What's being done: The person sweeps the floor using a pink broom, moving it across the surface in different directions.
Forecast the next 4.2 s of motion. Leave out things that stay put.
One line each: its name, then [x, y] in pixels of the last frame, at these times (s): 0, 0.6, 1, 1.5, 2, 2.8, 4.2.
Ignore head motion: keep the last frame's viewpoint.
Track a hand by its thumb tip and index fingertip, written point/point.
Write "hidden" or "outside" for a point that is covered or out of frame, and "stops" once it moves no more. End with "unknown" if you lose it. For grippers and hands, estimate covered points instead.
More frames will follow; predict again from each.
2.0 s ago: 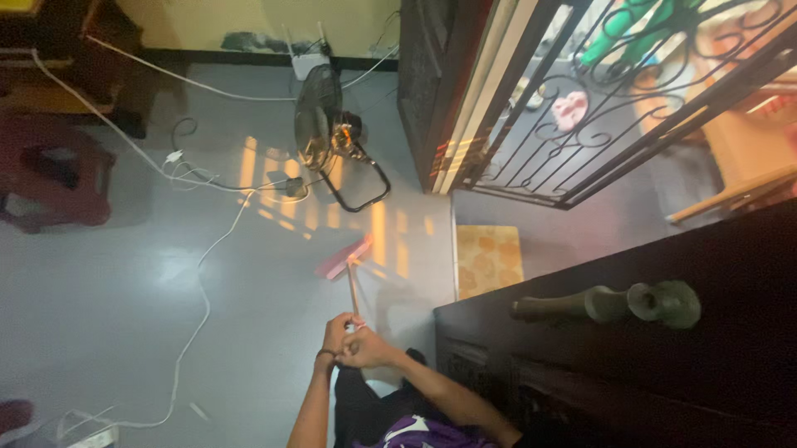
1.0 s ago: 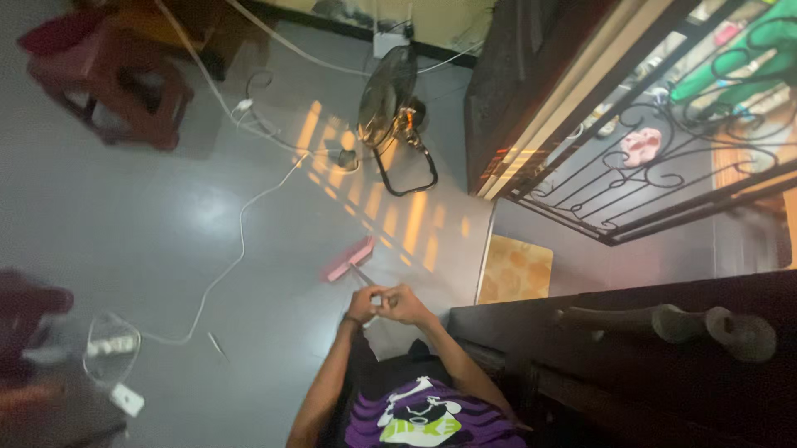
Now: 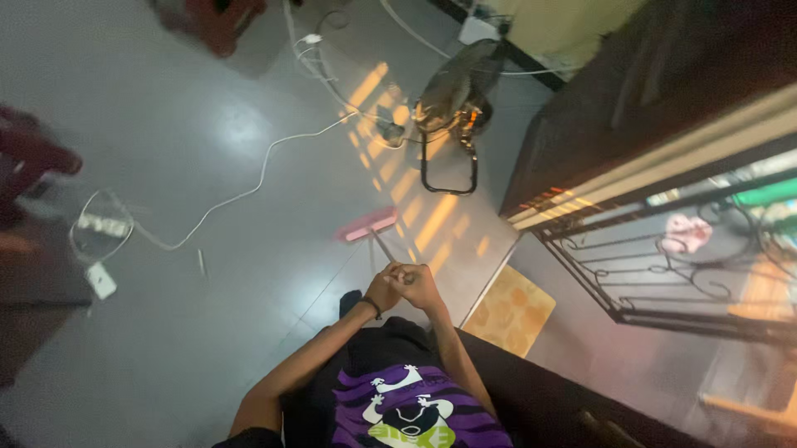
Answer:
pink broom: [370, 227] [355, 206] [352, 173] [354, 159] [375, 133] [487, 189] [450, 170]
left hand: [405, 278]/[410, 273] [403, 259]/[396, 254] [401, 230]/[405, 226] [412, 214]/[416, 201] [438, 182]/[437, 170] [548, 230]/[546, 224] [493, 215]/[491, 199]
right hand: [387, 282]/[404, 288] [381, 263]/[394, 268] [381, 232]/[394, 237] [399, 216]/[415, 222] [419, 182]/[428, 183] [547, 226]/[561, 229] [470, 218]/[477, 217]

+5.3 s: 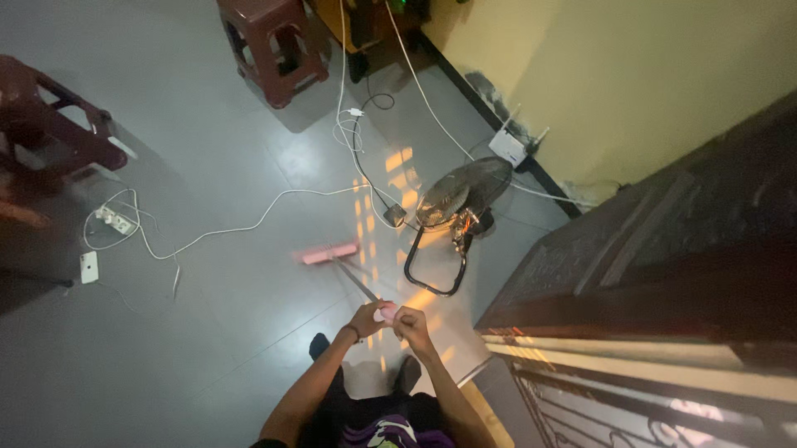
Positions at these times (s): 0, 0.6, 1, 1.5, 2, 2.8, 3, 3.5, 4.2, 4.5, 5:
pink broom: [331, 255] [296, 208] [267, 139] [240, 85] [197, 18] outside outside outside outside outside outside
left hand: [397, 322]/[399, 301] [365, 245]/[369, 240] [322, 178]/[326, 185] [271, 101]/[282, 102] [238, 54]/[248, 57] [164, 10]/[164, 15] [146, 3]/[142, 8] outside outside outside outside
right hand: [386, 321]/[396, 328] [347, 253]/[357, 258] [306, 195]/[318, 199] [250, 108]/[260, 109] [221, 63]/[225, 58] outside/[171, 5] outside outside outside outside outside

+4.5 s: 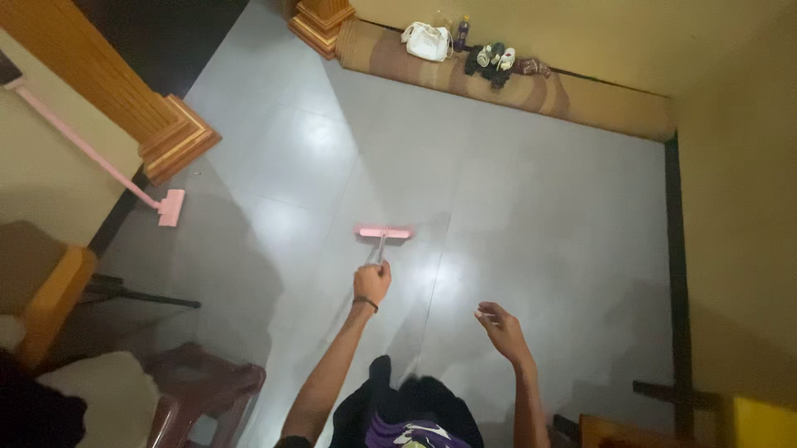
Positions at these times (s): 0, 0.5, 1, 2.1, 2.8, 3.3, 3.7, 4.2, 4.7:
pink broom: [384, 234] [421, 170] [458, 118] [398, 33] [376, 10] [445, 46] [513, 93] [598, 116] [618, 116]
left hand: [387, 258]/[381, 276] [396, 206]/[393, 223] [463, 119]/[457, 135] [440, 49]/[442, 65] [417, 35]/[423, 46] [469, 52]/[472, 59] [551, 110]/[558, 118] [629, 123]/[636, 128] [662, 140]/[657, 148]
right hand: [477, 316]/[480, 307] [515, 221]/[516, 221] [548, 124]/[545, 126] [463, 30]/[460, 34] outside [519, 13]/[511, 15] [565, 41]/[554, 45] [616, 45]/[602, 51] [624, 41]/[612, 44]

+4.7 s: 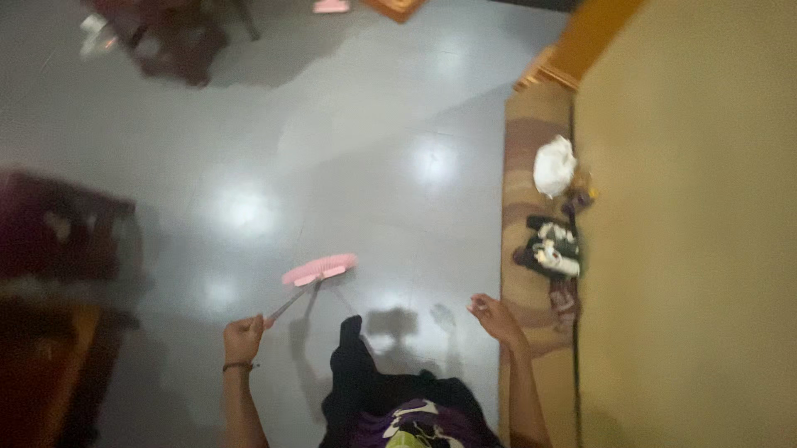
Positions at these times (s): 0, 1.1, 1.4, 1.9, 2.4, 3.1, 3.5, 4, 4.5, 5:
pink broom: [319, 271] [302, 163] [291, 193] [318, 243] [328, 332] [258, 312] [241, 334] [258, 414] [269, 435] [286, 380]
left hand: [265, 311]/[267, 316] [291, 216]/[286, 226] [274, 255]/[264, 272] [318, 297]/[313, 317] [359, 384]/[358, 402] [246, 376]/[241, 401] [196, 384]/[179, 410] outside [228, 432]/[229, 446] [249, 416]/[248, 430]
right hand: [467, 306]/[471, 299] [421, 287]/[432, 286] [384, 241]/[392, 234] [421, 298]/[421, 288] [483, 335]/[485, 323] [347, 359]/[347, 345] outside/[303, 438] outside outside outside

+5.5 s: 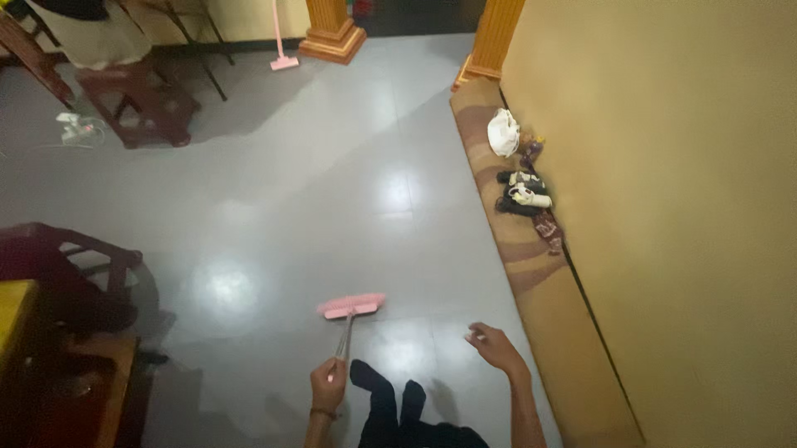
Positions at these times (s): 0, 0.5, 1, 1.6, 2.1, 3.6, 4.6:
pink broom: [351, 307] [355, 262] [363, 323] [339, 254] [328, 273] [303, 139] [349, 39]
left hand: [342, 359]/[341, 374] [344, 301]/[344, 313] [342, 372]/[342, 389] [339, 289]/[340, 295] [339, 321]/[336, 334] [285, 168]/[281, 179] [317, 47]/[310, 54]
right hand: [466, 337]/[469, 330] [421, 342]/[423, 331] [459, 342]/[464, 334] [455, 341]/[457, 331] [484, 325]/[489, 318] [375, 184]/[383, 187] [411, 90]/[415, 98]

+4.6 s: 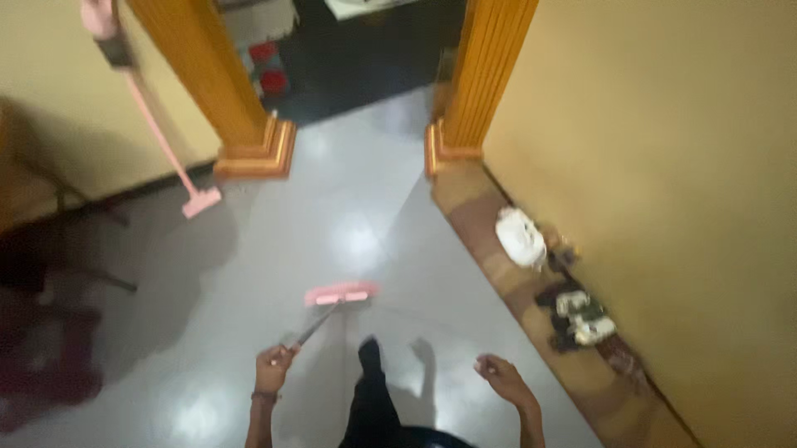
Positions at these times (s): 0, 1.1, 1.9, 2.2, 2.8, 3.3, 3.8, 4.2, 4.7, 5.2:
pink broom: [341, 295] [337, 202] [401, 346] [412, 440] outside outside outside outside outside outside
left hand: [296, 336]/[289, 356] [324, 243]/[319, 256] [415, 398]/[414, 417] outside outside outside outside outside outside outside
right hand: [473, 362]/[475, 358] [433, 251]/[435, 245] [586, 392]/[583, 381] outside outside outside outside outside outside outside

